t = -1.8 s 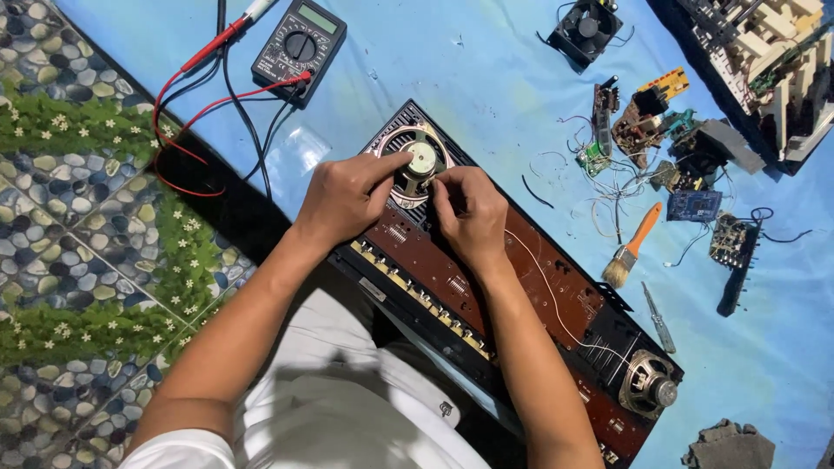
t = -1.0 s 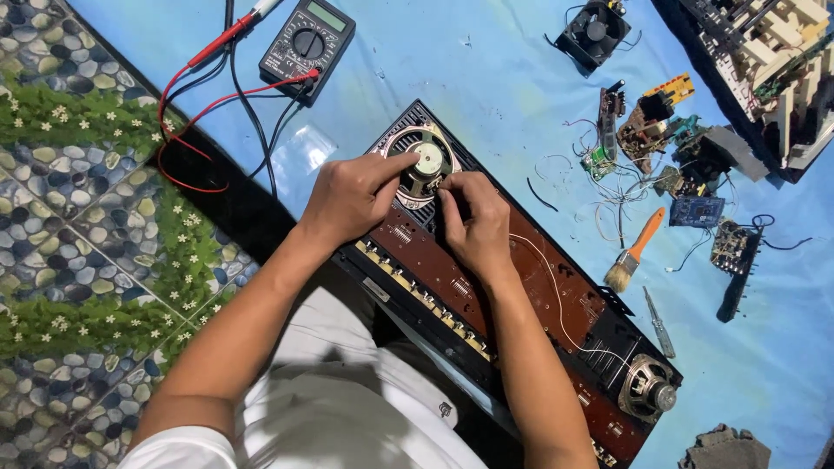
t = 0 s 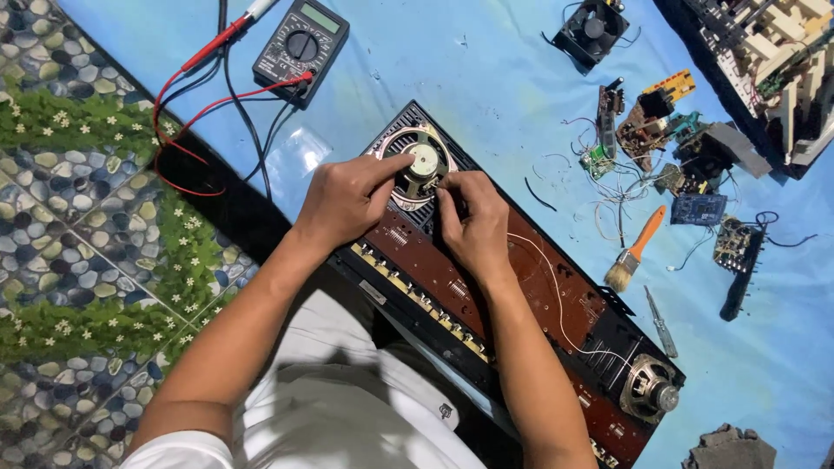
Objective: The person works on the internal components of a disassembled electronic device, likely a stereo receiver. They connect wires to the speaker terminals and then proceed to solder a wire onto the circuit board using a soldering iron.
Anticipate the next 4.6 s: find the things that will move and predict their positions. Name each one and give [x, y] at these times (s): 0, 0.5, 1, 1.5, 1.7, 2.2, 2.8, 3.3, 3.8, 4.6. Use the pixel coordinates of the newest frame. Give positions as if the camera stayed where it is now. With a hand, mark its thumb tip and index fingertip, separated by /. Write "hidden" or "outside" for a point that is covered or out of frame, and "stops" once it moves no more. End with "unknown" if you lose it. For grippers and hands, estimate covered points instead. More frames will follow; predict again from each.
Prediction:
long white wire: [553, 280] [554, 286] [544, 268] [535, 269] [532, 273] [527, 267] [532, 266] [534, 269] [509, 289] [504, 295]
left hand: [386, 169]/[416, 156] [389, 174]/[416, 161] [390, 185]/[419, 167] [407, 189]/[432, 173] [408, 188]/[427, 177] stops
right hand: [443, 188]/[442, 186] [435, 192]/[438, 186] [444, 201]/[448, 182] [439, 199]/[446, 178] [469, 212]/[476, 190] [633, 389]/[649, 388] [622, 390]/[655, 392] [616, 383]/[624, 381] [624, 393]/[631, 391] [612, 389]/[625, 388]

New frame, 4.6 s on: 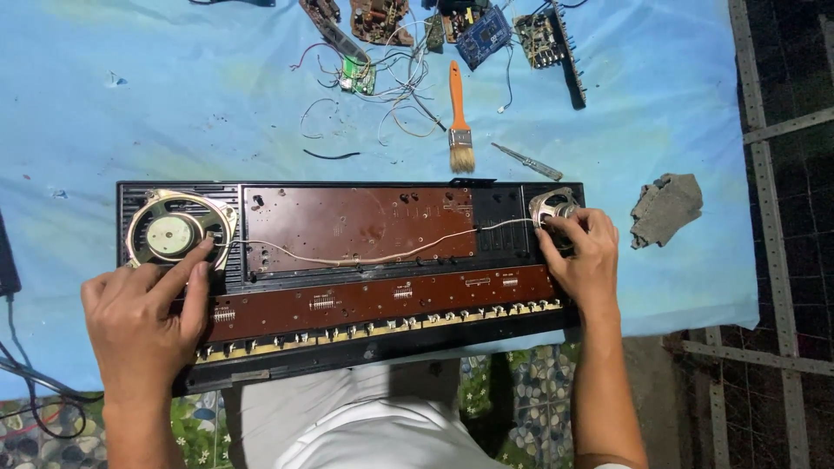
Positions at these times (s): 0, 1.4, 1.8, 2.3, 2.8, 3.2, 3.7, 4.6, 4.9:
long white wire: [380, 259] [379, 253] [377, 252] [398, 255] [396, 248] [389, 244] [387, 239] [378, 248] [378, 248]
left hand: [196, 262]/[200, 240] [193, 266]/[196, 243] [168, 280]/[173, 265] [130, 261]/[115, 227] [144, 261]/[127, 221] [146, 260]/[126, 222] [141, 262]/[122, 224] [143, 261]/[128, 221] [146, 263]/[130, 225]
right hand: [543, 232]/[551, 222] [550, 228]/[553, 221] [547, 226]/[556, 204] [255, 268]/[242, 250] [226, 256]/[222, 244] [216, 250]/[212, 244] [209, 248]/[203, 245] [228, 274]/[203, 234] [441, 224]/[441, 194]

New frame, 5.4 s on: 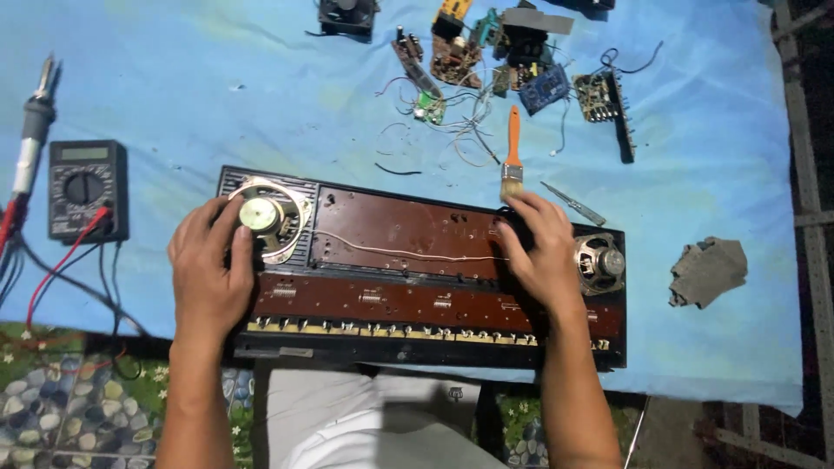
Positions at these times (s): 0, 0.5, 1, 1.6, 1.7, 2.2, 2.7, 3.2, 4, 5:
short white wire: [390, 126] [399, 125] [413, 138] [382, 270] [385, 272] [409, 303] [431, 324] [435, 336] [514, 313] [420, 310]
left hand: [246, 228]/[243, 198] [239, 284]/[228, 251] [240, 283]/[243, 262] [359, 296]/[362, 290] [363, 301]/[354, 300] [385, 317]/[392, 315] [400, 339]/[401, 326] [418, 344]/[417, 337] [385, 332]/[387, 321] [413, 331]/[415, 323]
right hand: [500, 225]/[505, 198] [387, 159]/[389, 142] [412, 140]/[411, 138] [375, 321]/[372, 312] [378, 323]/[376, 316] [419, 315]/[423, 286] [457, 322]/[456, 315] [445, 343]/[445, 333] [529, 316]/[531, 311] [483, 312]/[504, 280]

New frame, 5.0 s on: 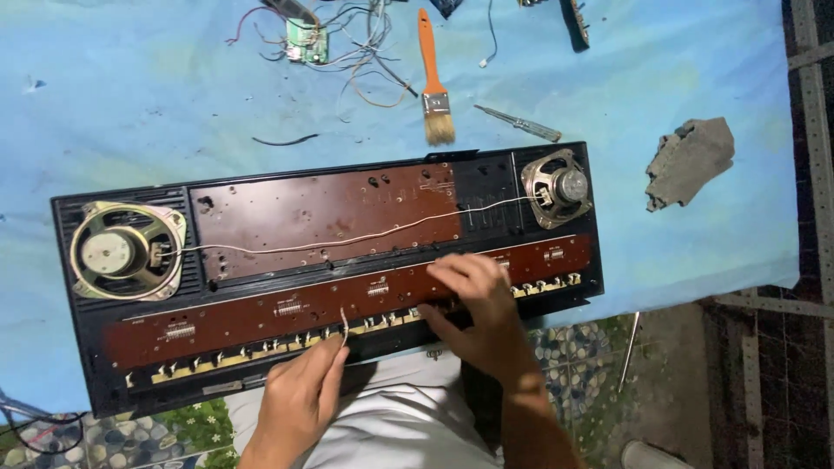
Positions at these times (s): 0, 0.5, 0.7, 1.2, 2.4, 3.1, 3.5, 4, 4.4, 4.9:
short white wire: [345, 328] [354, 336] [360, 333] [363, 331] [339, 342] stops
left hand: [341, 355]/[342, 346] [350, 359]/[350, 351] [356, 355]/[358, 347] [361, 351]/[362, 346] [348, 357]/[358, 351] [358, 357]/[363, 351] stops
right hand: [417, 313]/[431, 272] [421, 316]/[442, 259] [417, 313]/[434, 260] [429, 307]/[434, 260] [494, 230]/[500, 179] [480, 220]/[474, 188] [486, 220]/[479, 194] [485, 221]/[473, 196] [481, 226]/[473, 202] [480, 226]/[473, 198]

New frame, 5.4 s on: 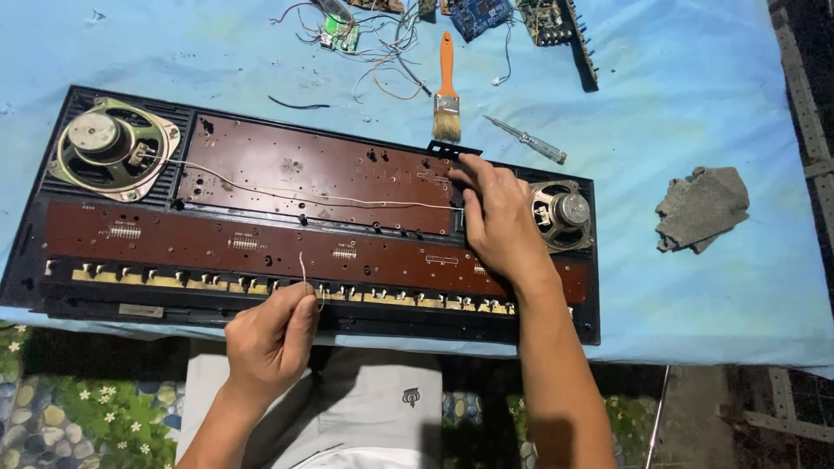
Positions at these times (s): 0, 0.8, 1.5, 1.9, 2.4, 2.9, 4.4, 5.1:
short white wire: [305, 276] [318, 283] [325, 287] [325, 286] [325, 286] [328, 280] [400, 355] [436, 351]
left hand: [309, 298]/[316, 294] [319, 304]/[323, 301] [325, 310]/[327, 304] [324, 310]/[326, 306] [325, 309]/[326, 302] [326, 303]/[329, 295] [371, 364]/[374, 329] [390, 386]/[401, 360]
right hand: [471, 195]/[464, 154] [470, 196]/[463, 163] [465, 201]/[455, 173] [464, 206]/[452, 176] [461, 206]/[449, 173] [459, 205]/[449, 173] [432, 351]/[431, 348] [459, 331]/[456, 311]

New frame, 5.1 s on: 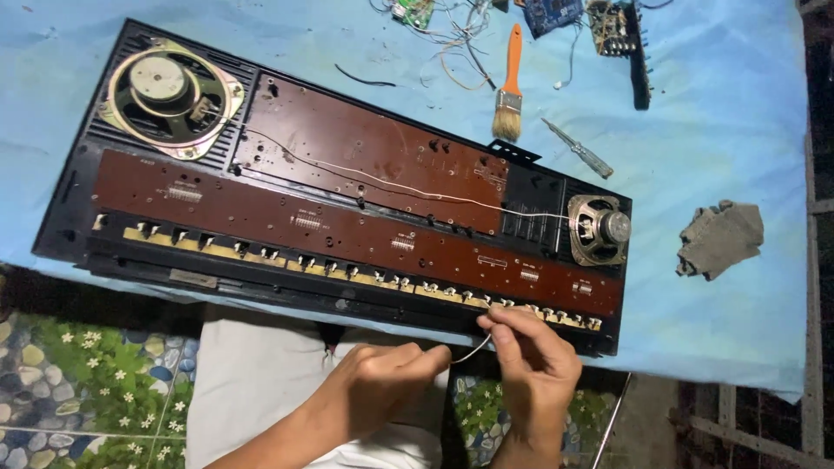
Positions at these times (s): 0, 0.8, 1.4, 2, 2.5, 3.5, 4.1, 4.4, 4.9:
short white wire: [474, 350] [466, 345] [462, 346] [552, 257] [560, 254] [478, 226] [456, 215] stops
left hand: [424, 380]/[445, 358] [421, 360]/[436, 342] [429, 363]/[446, 336] [361, 300]/[369, 281] [342, 291]/[350, 277] [358, 298]/[366, 278] [390, 312]/[400, 279] [416, 296]/[411, 256] [439, 285]/[430, 244]
right hand: [493, 331]/[496, 313] [492, 350]/[497, 342] [480, 347]/[486, 355] [565, 261]/[570, 253] [575, 253]/[580, 245] [488, 219]/[489, 208] [466, 207]/[468, 197] [472, 208]/[474, 200] [467, 204]/[469, 194]

